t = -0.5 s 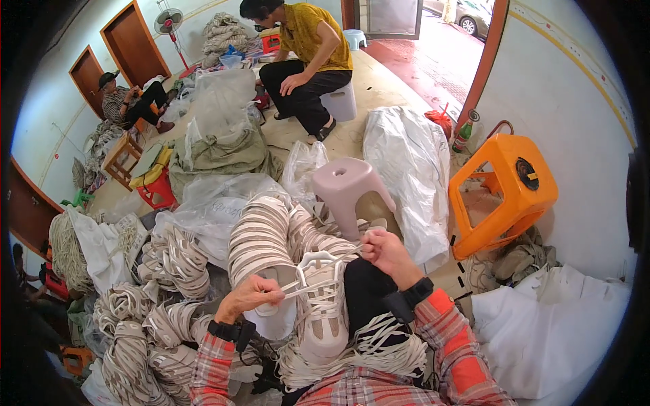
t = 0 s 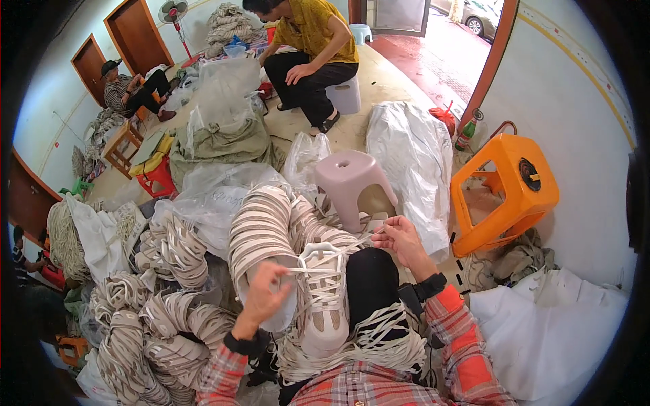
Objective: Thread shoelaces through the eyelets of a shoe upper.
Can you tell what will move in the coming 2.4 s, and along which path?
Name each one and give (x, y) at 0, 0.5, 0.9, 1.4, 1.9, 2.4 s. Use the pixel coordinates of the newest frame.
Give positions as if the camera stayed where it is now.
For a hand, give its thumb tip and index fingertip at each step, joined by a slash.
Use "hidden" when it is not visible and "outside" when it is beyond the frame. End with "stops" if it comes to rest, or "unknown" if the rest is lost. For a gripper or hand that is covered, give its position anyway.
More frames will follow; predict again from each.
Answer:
white flat shoelace: (318, 274) (313, 292) (239, 310) (247, 317) (305, 283) (308, 285)
left hand: (292, 285)/(290, 275) (286, 298)/(283, 293) (186, 335)/(190, 336) (153, 355)/(152, 354) (230, 291)/(232, 286) (305, 298)/(302, 296)
right hand: (386, 224)/(385, 222) (349, 265)/(346, 261) (286, 288)/(295, 289) (340, 266)/(347, 273) (309, 313)/(306, 308) (321, 309)/(313, 299)

